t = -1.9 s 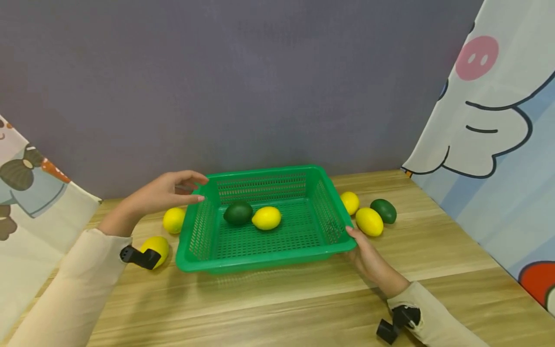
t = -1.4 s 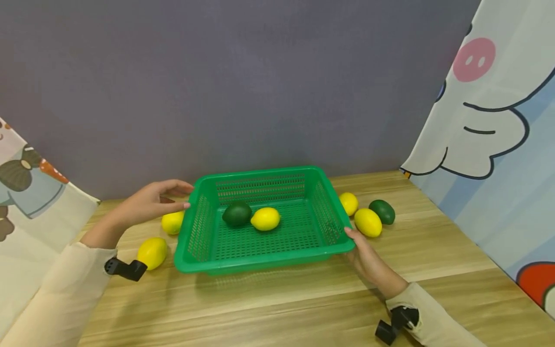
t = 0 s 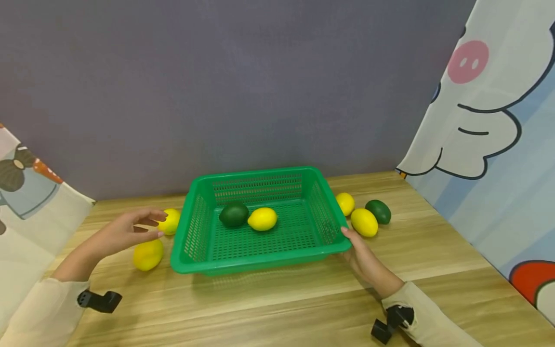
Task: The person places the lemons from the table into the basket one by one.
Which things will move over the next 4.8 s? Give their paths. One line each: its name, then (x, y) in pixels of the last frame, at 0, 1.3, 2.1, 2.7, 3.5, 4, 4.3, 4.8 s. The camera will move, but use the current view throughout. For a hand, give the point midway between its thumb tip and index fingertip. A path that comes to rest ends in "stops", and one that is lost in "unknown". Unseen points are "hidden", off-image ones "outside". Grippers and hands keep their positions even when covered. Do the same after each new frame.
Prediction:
yellow lemon: (148, 254) (148, 254) (150, 254) (149, 253) (147, 251) (142, 244) (138, 231) (149, 219)
left hand: (163, 227) (157, 246) (160, 250) (160, 251) (158, 250) (153, 241) (149, 229) (158, 218)

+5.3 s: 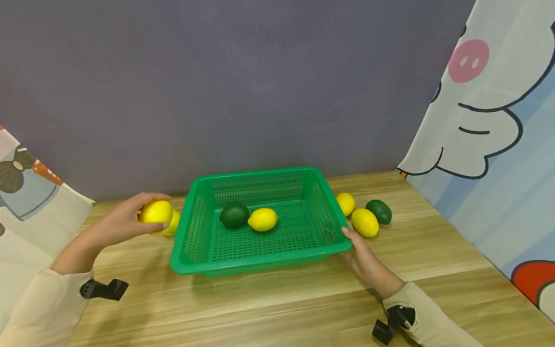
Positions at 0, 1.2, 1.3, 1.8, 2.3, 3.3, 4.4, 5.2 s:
yellow lemon: (157, 215) (188, 216) (190, 216) (204, 219) (216, 223) (232, 229) (230, 238) (226, 248)
left hand: (167, 214) (199, 217) (201, 217) (215, 221) (228, 224) (245, 230) (241, 241) (234, 254)

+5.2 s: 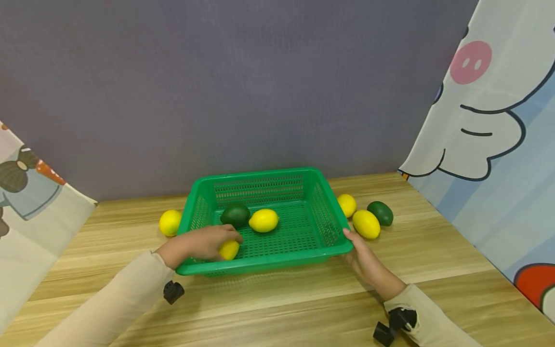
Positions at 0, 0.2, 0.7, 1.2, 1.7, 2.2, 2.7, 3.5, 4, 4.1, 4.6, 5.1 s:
left hand: (234, 254) (234, 255) (232, 255) (232, 243) (214, 224) (195, 211) (182, 207) (177, 215) (179, 218) stops

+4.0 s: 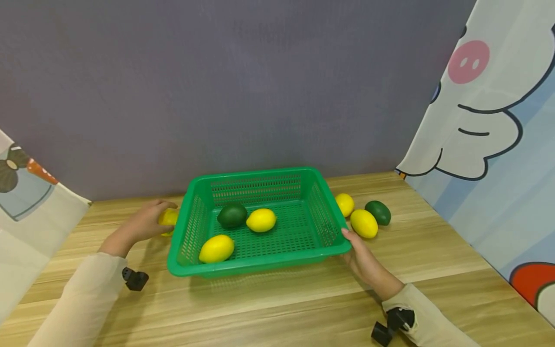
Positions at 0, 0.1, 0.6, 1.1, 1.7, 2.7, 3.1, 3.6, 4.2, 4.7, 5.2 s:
yellow lemon: (168, 222) (168, 222) (169, 221) (170, 222) (172, 222) (160, 216) (157, 213) (158, 204) (167, 195) (179, 192) (194, 188)
left hand: (175, 218) (175, 219) (175, 221) (177, 221) (179, 222) (165, 214) (164, 212) (165, 204) (176, 194) (190, 191) (204, 187)

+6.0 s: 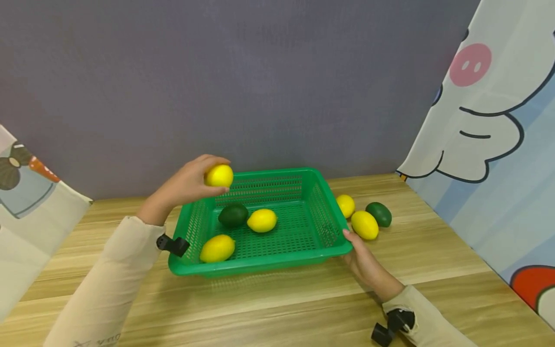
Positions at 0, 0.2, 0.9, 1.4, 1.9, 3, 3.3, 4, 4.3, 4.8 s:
yellow lemon: (219, 177) (228, 177) (260, 184) (278, 197) (290, 208) (292, 230) (291, 231) (290, 231) stops
left hand: (230, 178) (238, 178) (271, 185) (288, 200) (299, 213) (301, 236) (299, 237) (298, 239) stops

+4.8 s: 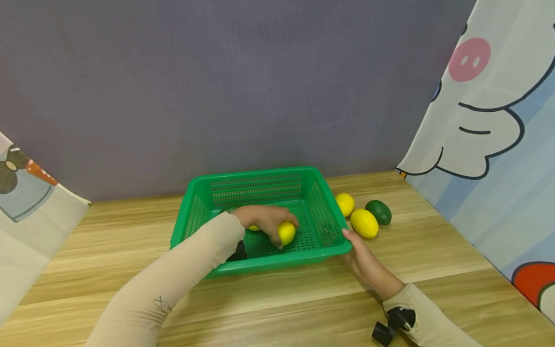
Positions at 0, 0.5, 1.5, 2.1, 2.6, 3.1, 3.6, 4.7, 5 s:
left hand: (293, 239) (292, 236) (286, 208) (248, 192) (214, 189) (191, 194) (178, 206) (192, 229) (191, 226)

